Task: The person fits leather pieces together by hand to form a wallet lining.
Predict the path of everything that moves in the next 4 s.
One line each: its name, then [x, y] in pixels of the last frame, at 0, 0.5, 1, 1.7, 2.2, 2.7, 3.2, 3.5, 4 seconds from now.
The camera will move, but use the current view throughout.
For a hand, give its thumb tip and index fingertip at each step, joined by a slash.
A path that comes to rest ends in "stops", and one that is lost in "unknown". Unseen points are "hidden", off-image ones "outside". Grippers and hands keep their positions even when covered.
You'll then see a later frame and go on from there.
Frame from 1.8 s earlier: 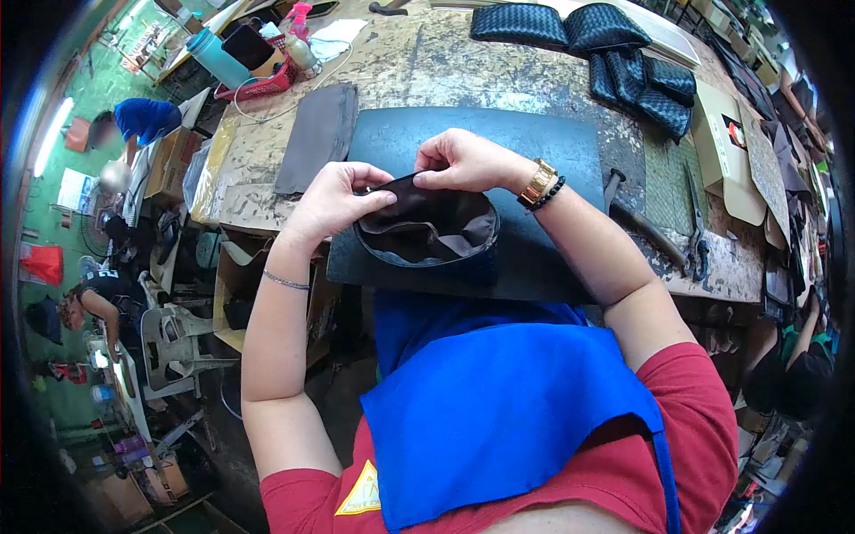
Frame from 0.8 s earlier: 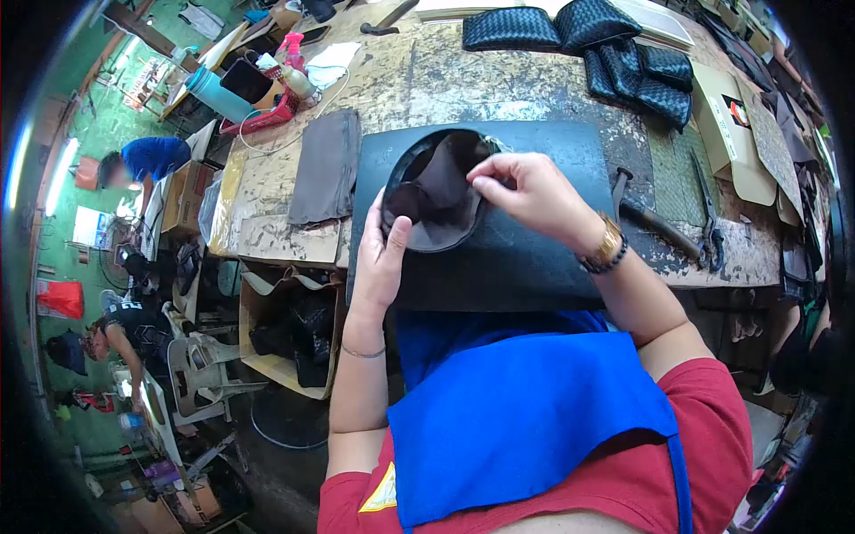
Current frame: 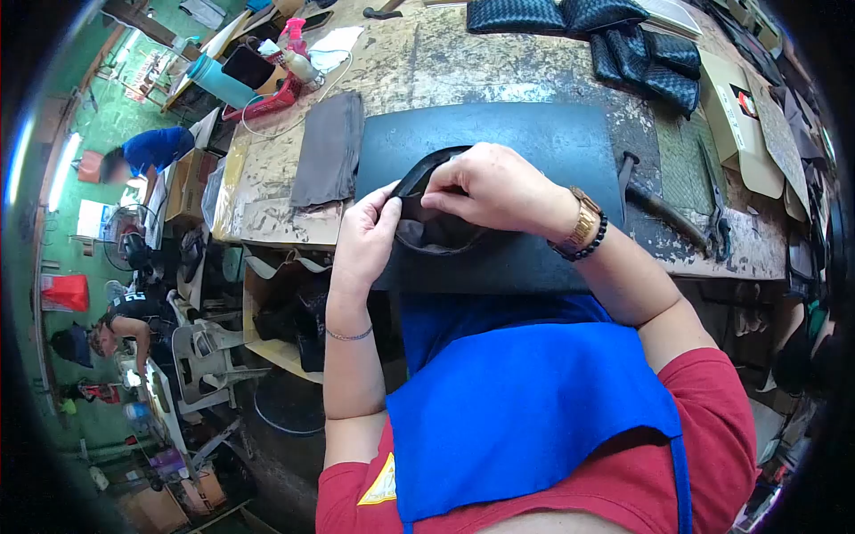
black woven pouch with brown lining: [438, 207] [437, 215] [438, 217] [446, 213] [460, 215] [462, 218] [436, 223] [436, 219] [440, 204]
left hand: [398, 198]/[408, 182] [399, 199]/[393, 163] [400, 199]/[393, 161] [406, 189]/[411, 152] [417, 194]/[423, 151] [422, 199]/[430, 157] [404, 193]/[396, 158] [410, 180]/[405, 152] [407, 172]/[409, 129]
right hand: [432, 202]/[440, 196] [430, 177]/[438, 172] [430, 177]/[437, 171] [456, 181]/[463, 178] [467, 172]/[475, 168] [469, 175]/[476, 169] [427, 169]/[440, 167] [433, 165]/[445, 164] [457, 158]/[466, 150]

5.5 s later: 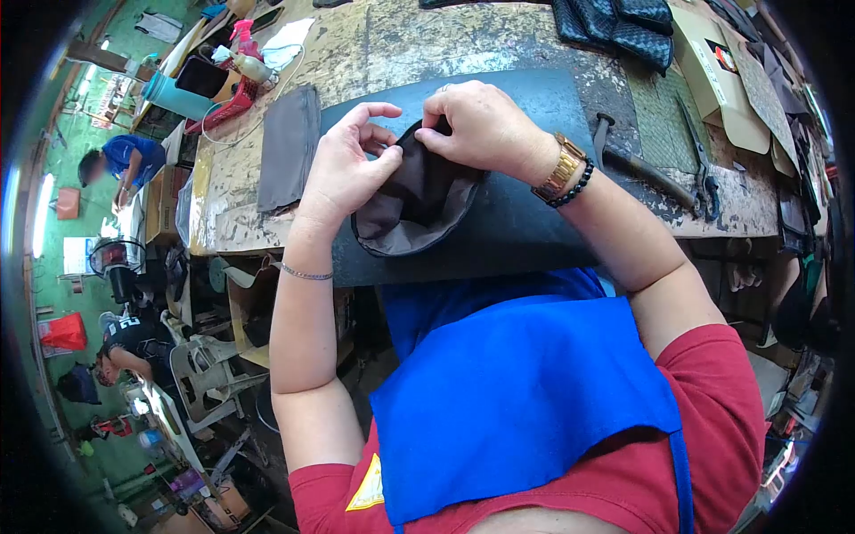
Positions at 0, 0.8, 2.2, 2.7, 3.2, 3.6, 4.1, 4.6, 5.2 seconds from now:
black woven pouch with brown lining: [417, 198] [425, 178] [433, 175] [436, 180] [363, 183] [348, 194] [358, 190] [349, 172] [363, 160]
left hand: [403, 150]/[396, 114] [389, 133]/[409, 119] [405, 115]/[397, 116] [380, 203]/[376, 195] [359, 217]/[378, 173] [332, 219]/[364, 182] [337, 210]/[369, 189] [382, 220]/[361, 202] [389, 222]/[380, 197]
right hand: [426, 134]/[434, 128] [463, 129]/[446, 97] [415, 108]/[417, 100] [436, 105]/[438, 94] [432, 147]/[428, 148] [432, 212]/[411, 178] [431, 227]/[414, 214] [401, 209]/[388, 198] [402, 217]/[403, 212]

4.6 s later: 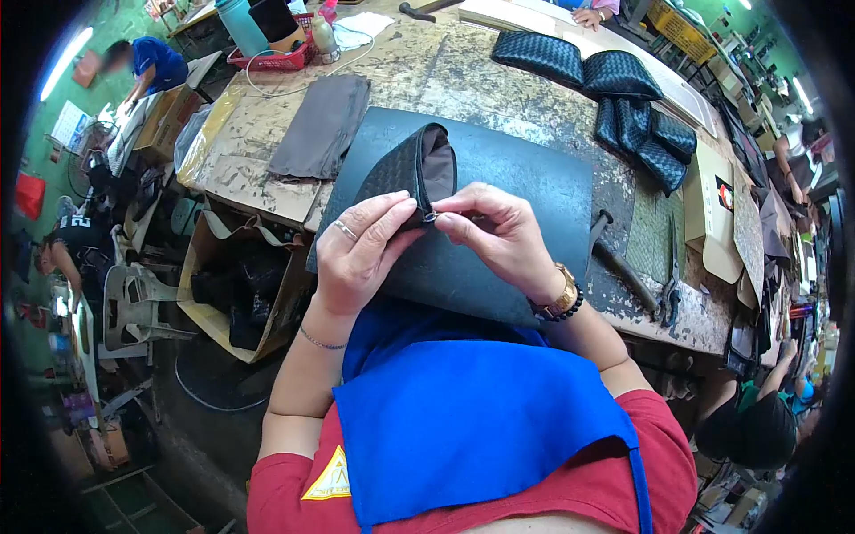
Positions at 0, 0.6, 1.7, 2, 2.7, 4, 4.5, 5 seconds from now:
black woven pouch with brown lining: [412, 174] [421, 169] [443, 226] [308, 246] [251, 296] hidden hidden hidden
black woven zipper pouch: [537, 56] [537, 56] [537, 56] [537, 56] [537, 56] [537, 56] [537, 56] [482, 25]
stack of black woven pouches: [635, 133] [635, 133] [635, 133] [635, 133] [644, 115] [473, 102] stops
black woven pouch, open-mouthed: [673, 133] [673, 133] [673, 133] [673, 133] hidden [628, 112] [587, 120] [587, 120]
left hand: [413, 227]/[412, 204] [416, 232]/[421, 207] [399, 199]/[393, 170] [194, 245]/[212, 221] [280, 237]/[236, 223] [402, 238]/[392, 207] stops
right hand: [441, 225]/[432, 211] [432, 233]/[432, 229] [451, 204]/[417, 177] [547, 102]/[567, 65] [608, 123]/[615, 98] [615, 110]/[629, 86] [562, 42]/[574, 32] [498, 25]/[506, 18]

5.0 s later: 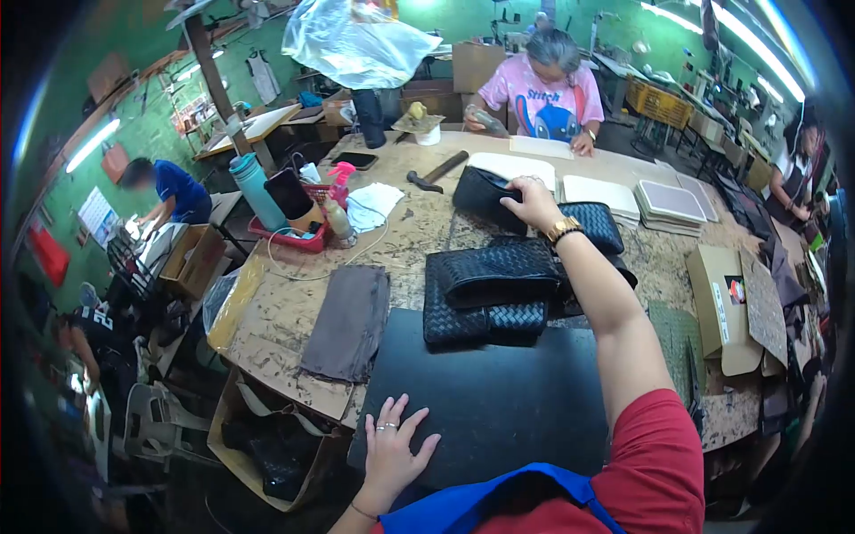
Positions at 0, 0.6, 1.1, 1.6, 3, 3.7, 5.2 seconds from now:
black woven zipper pouch: [488, 199] [436, 422] [453, 427] [458, 431] [463, 450] [429, 469] [452, 433]
left hand: [438, 440]/[424, 414] [412, 428]/[374, 379] [414, 408]/[401, 370] [412, 399]/[414, 393] [418, 439]/[405, 400] [414, 456]/[409, 429] [334, 358]/[335, 359]
right hand: [504, 203]/[510, 192] [445, 483]/[435, 477] [434, 410]/[418, 390] [439, 410]/[428, 395] [445, 428]/[421, 412] [440, 448]/[440, 441] [363, 374]/[367, 359]

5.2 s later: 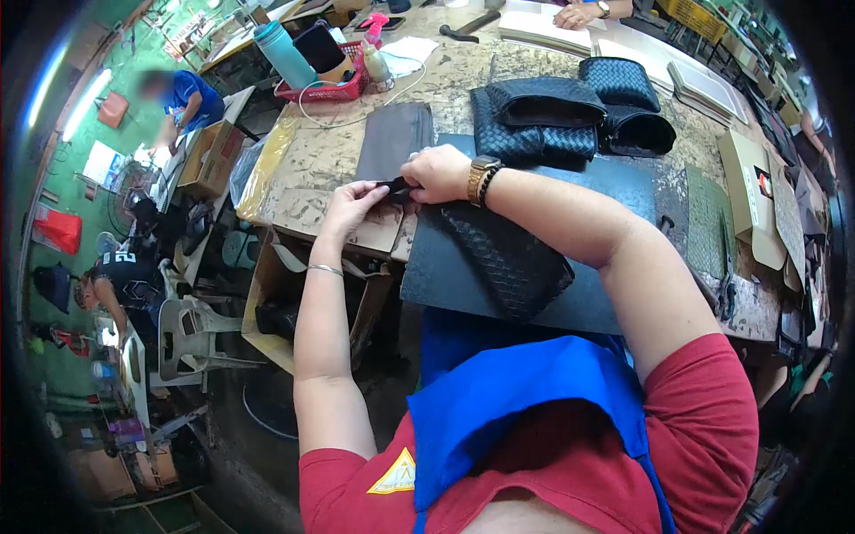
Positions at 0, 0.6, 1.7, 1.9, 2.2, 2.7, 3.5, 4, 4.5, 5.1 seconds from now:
black woven zipper pouch: [508, 260] [508, 260] [508, 260] [508, 260] [508, 260] [508, 260] [513, 266] [513, 215] [506, 245] [516, 236]
brown fabric lining piece: [394, 150] [391, 142] [298, 91] [415, 129] [556, 129] [545, 156] [619, 119] [582, 95] [502, 194] [506, 219]
left hand: [382, 187]/[382, 191] [326, 116]/[324, 125] [279, 62]/[262, 62] [405, 101]/[385, 95] [549, 215]/[527, 202] [514, 180]/[500, 163] [554, 198]/[510, 156] [479, 203]/[460, 177] [475, 220]/[455, 200] [507, 208]/[482, 204]
right hand: [414, 198]/[419, 183] [401, 211]/[404, 180] [392, 205]/[385, 161] [423, 160]/[393, 180] [554, 160]/[546, 154] [563, 169]/[571, 162] [631, 121]/[615, 110] [620, 64]/[601, 38] [513, 186]/[518, 186] [519, 240]/[521, 229]

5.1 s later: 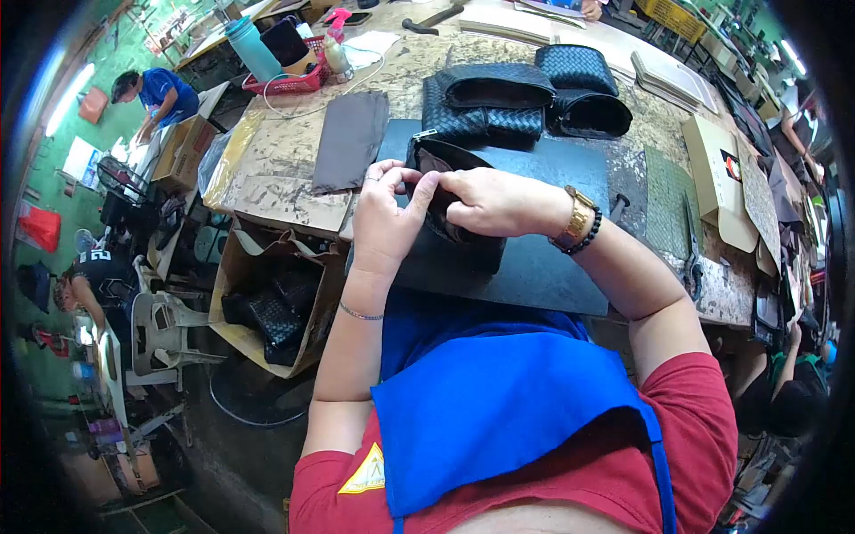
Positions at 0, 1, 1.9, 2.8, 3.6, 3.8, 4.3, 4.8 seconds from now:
black woven zipper pouch: [461, 214] [452, 201] [454, 231] [462, 246] [462, 246] [461, 248] [459, 249] [459, 233]
brown fabric lining piece: [438, 190] [451, 197] [449, 225] [455, 245] [459, 244] [458, 244] [455, 243] [460, 229]
left hand: [436, 177]/[417, 177] [409, 182]/[413, 174] [412, 189]/[406, 193] [426, 211]/[420, 214] [433, 204]/[418, 212] [432, 204]/[417, 213] [429, 204]/[412, 207] [430, 173]/[414, 157]
right hand: [449, 208]/[455, 200] [449, 158]/[451, 155] [443, 188]/[453, 180] [456, 199]/[461, 199] [457, 199]/[464, 198] [458, 201]/[469, 199] [453, 198]/[466, 186] [462, 168]/[454, 148]

